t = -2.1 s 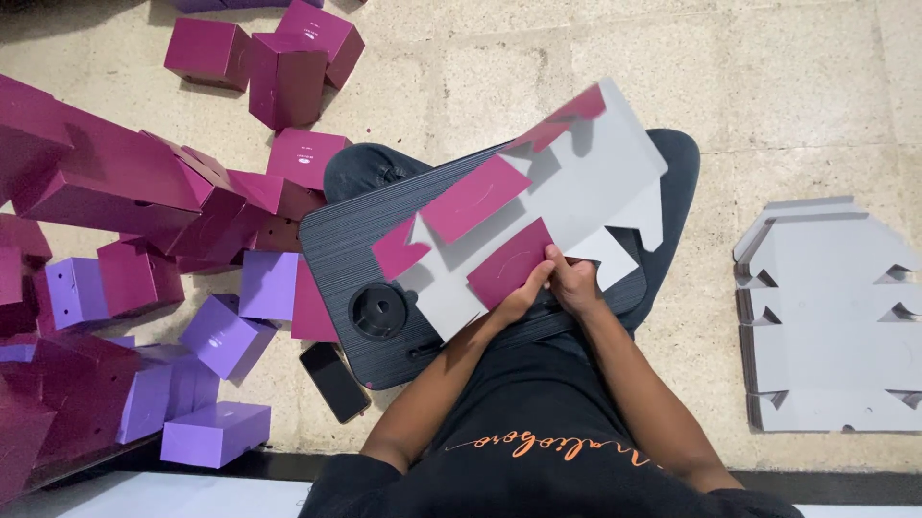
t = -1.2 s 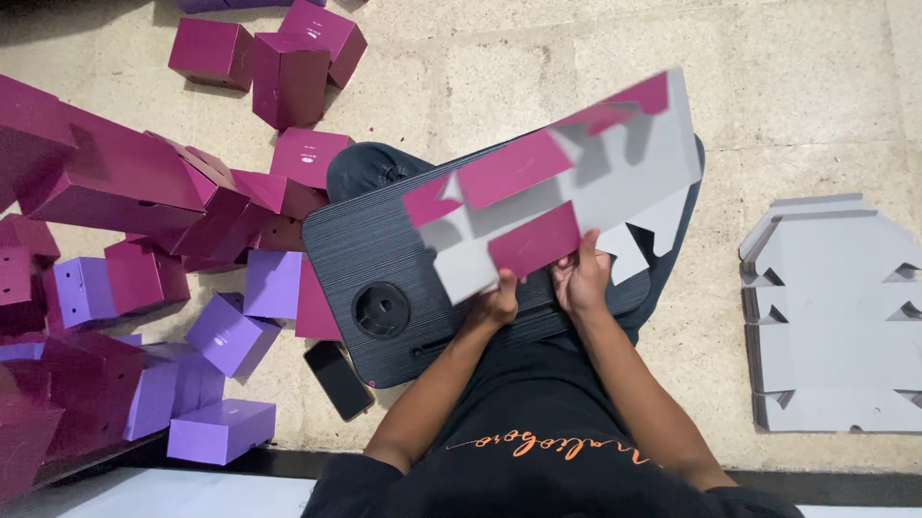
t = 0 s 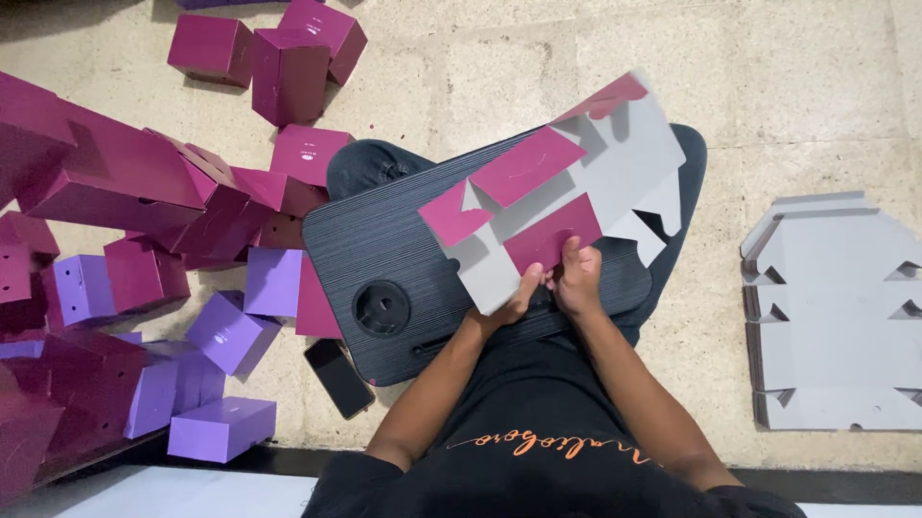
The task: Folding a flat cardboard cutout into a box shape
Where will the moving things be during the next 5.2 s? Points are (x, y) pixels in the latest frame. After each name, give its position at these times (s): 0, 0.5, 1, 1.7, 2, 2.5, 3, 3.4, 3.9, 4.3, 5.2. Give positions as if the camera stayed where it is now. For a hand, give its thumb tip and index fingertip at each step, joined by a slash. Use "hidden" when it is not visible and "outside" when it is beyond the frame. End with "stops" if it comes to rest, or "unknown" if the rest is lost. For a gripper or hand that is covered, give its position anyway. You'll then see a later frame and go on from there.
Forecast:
magenta and white cardboard box cutout: (555, 194) (554, 193) (557, 192) (546, 194) (546, 198) (538, 200) (532, 199) (533, 196) (522, 199) (518, 213) (502, 212)
left hand: (528, 267)/(537, 252) (543, 264)/(531, 261) (541, 266)/(525, 259) (541, 247)/(544, 272) (572, 263)/(543, 263) (554, 252)/(534, 250) (537, 251)/(535, 283) (511, 247)/(504, 276) (515, 250)/(516, 277) (556, 260)/(549, 259) (550, 266)/(545, 263)
right hand: (576, 240)/(550, 269) (549, 244)/(545, 259) (593, 234)/(552, 257) (557, 239)/(551, 250) (598, 218)/(556, 236) (563, 236)/(555, 256) (574, 236)/(542, 259) (608, 261)/(573, 230) (566, 232)/(556, 230) (550, 249)/(548, 254) (549, 241)/(548, 250)

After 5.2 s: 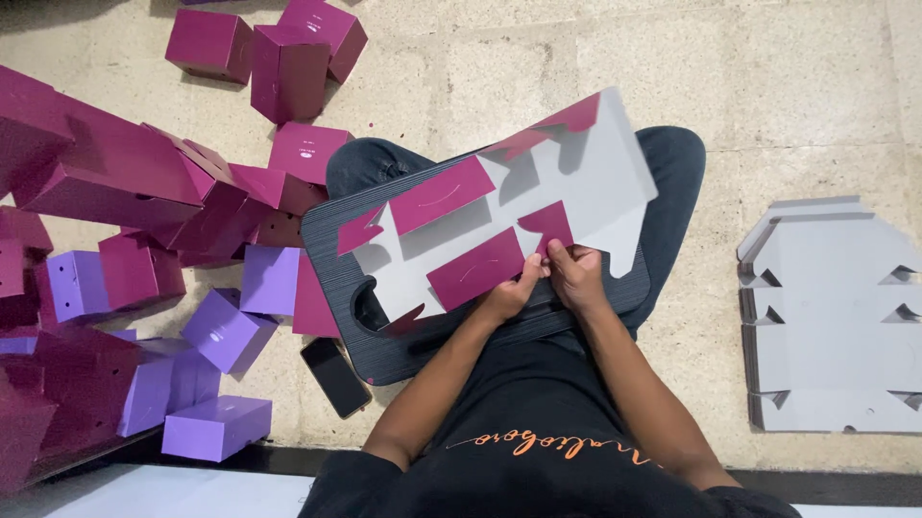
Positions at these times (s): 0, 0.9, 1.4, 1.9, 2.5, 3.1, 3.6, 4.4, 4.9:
magenta and white cardboard box cutout: (501, 213) (502, 220) (498, 218) (498, 223) (493, 230) (486, 219) (479, 234) stops
left hand: (548, 267)/(543, 264) (543, 257)/(546, 275) (538, 254)/(537, 284) (547, 250)/(547, 274) (537, 252)/(549, 270) (532, 251)/(525, 274) (554, 253)/(547, 240) (545, 252)/(549, 256) (548, 255)/(553, 269)
right hand: (548, 242)/(547, 251) (547, 249)/(549, 274) (566, 238)/(546, 260) (548, 249)/(548, 263) (552, 235)/(543, 247) (578, 239)/(566, 204) (547, 246)/(549, 228) (556, 242)/(545, 240) (539, 252)/(543, 244)

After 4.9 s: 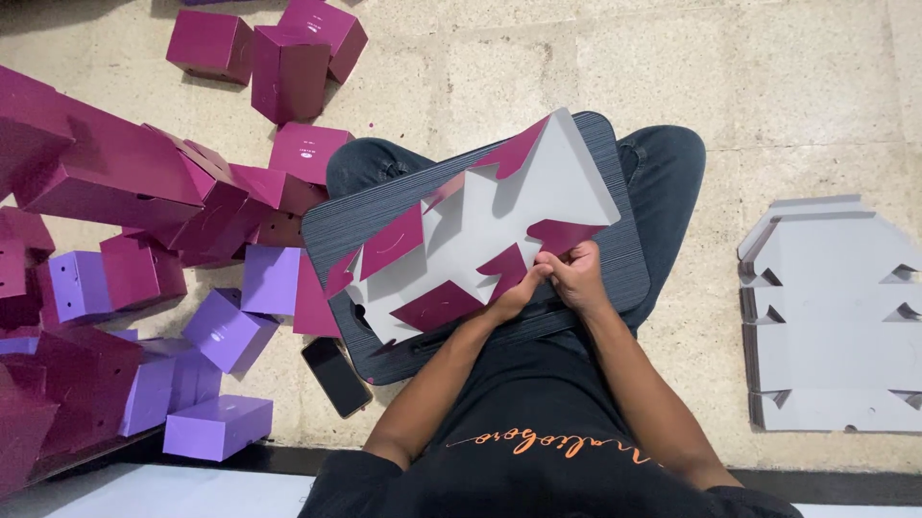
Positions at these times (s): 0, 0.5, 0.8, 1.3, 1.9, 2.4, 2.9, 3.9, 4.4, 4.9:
magenta and white cardboard box cutout: (478, 236) (476, 236) (476, 236) (470, 239) (464, 239) (461, 245) (458, 244) (447, 238) stops
right hand: (539, 252)/(543, 244) (554, 244)/(543, 248) (559, 239)/(544, 253) (547, 251)/(544, 248) (561, 235)/(544, 253) (546, 248)/(547, 247) (578, 228)/(553, 252) (571, 237)/(546, 255) (572, 229)/(555, 219) (561, 232)/(547, 229)

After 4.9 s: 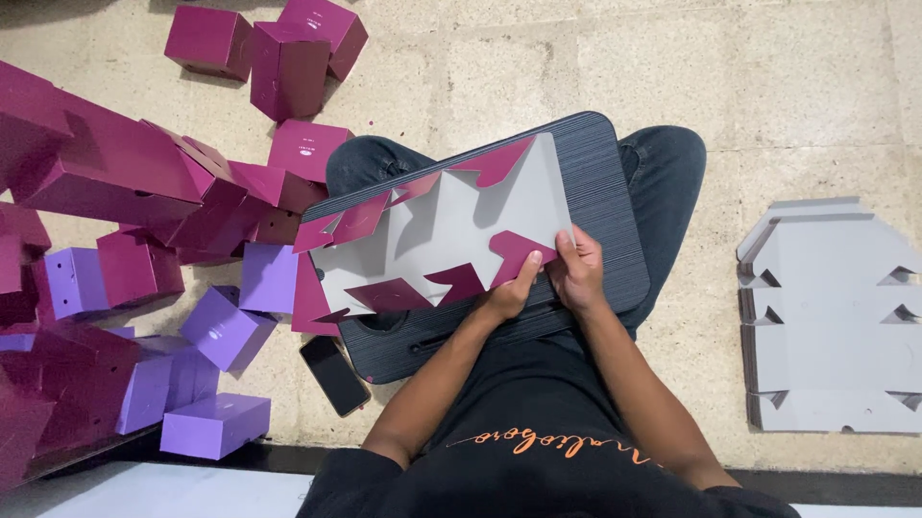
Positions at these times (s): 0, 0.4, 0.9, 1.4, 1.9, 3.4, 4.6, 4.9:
magenta and white cardboard box cutout: (444, 237) (444, 238) (465, 243) (475, 220) (538, 181) (529, 168) (527, 166) (536, 169)
left hand: (538, 251)/(536, 274) (546, 251)/(540, 268) (552, 279)/(544, 261) (560, 301)/(537, 269) (500, 224)/(485, 214) (531, 261)/(531, 253) (542, 256)/(543, 242) (541, 250)/(542, 236)
right hand: (561, 233)/(548, 229) (586, 226)/(560, 231) (580, 231)/(592, 189) (590, 216)/(599, 193) (602, 215)/(613, 207) (578, 228)/(585, 221) (583, 232)/(575, 229) (544, 249)/(579, 219)

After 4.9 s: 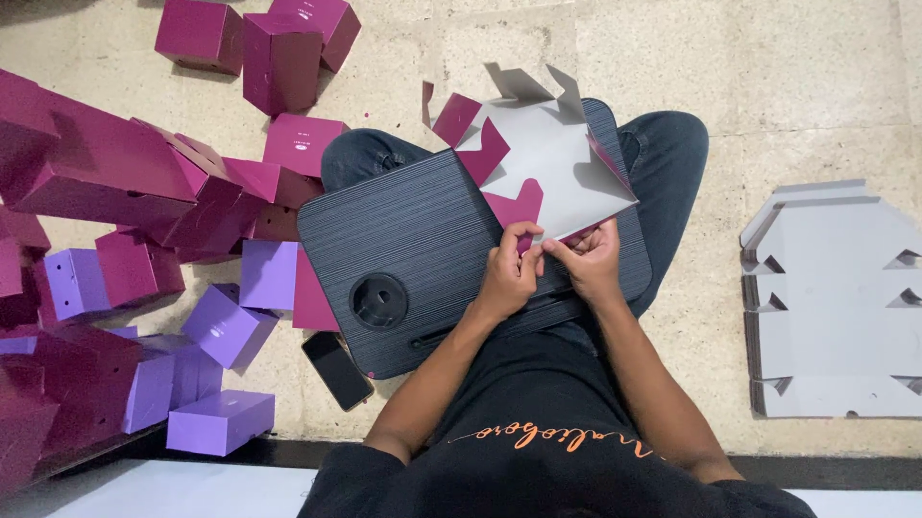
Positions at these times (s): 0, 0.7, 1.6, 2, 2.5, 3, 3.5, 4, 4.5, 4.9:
magenta and white cardboard box cutout: (533, 161) (521, 168) (515, 167) (519, 166) (541, 176) (545, 188) (545, 174) (562, 176) (548, 175) (571, 173)
left hand: (539, 244)/(541, 230) (519, 258)/(526, 238) (520, 262)/(533, 249) (555, 308)/(564, 270) (487, 242)/(479, 215) (482, 224)/(467, 204) (482, 232)/(481, 240) (501, 241)/(503, 245) (512, 249)/(510, 246) (485, 253)/(457, 228)
right hand: (543, 242)/(578, 211) (571, 228)/(593, 208) (611, 204)/(612, 176) (615, 226)/(648, 172) (677, 188)/(687, 166) (574, 255)/(580, 251) (573, 225)/(570, 225) (581, 229)/(580, 226) (560, 240)/(539, 241) (573, 234)/(567, 236)

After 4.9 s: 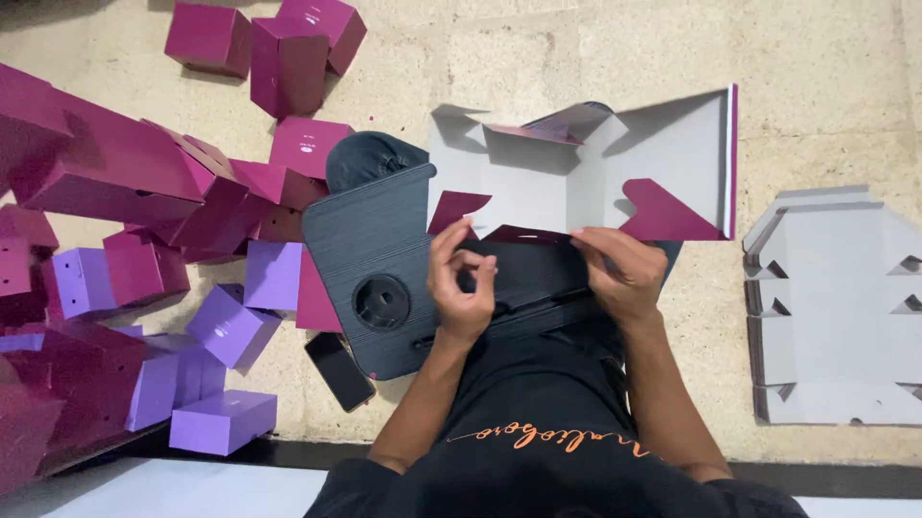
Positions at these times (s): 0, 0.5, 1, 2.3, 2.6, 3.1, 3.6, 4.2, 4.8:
magenta and white cardboard box cutout: (573, 173) (584, 174) (581, 173) (527, 211) (522, 209) (526, 173) (502, 195) (479, 201) (477, 200)
left hand: (487, 252)/(460, 226) (490, 238)/(482, 235) (521, 245)/(516, 227) (582, 263)/(579, 194) (521, 255)/(534, 236) (534, 248)/(543, 255) (526, 226)/(532, 235) (523, 236)/(536, 239) (550, 246)/(564, 231)
right hand: (576, 234)/(569, 235) (584, 226)/(578, 230) (564, 238)/(561, 243) (596, 218)/(573, 215) (589, 191)/(572, 205) (595, 139)/(576, 151) (540, 276)/(556, 247) (567, 240)/(581, 242) (570, 251)/(567, 226)

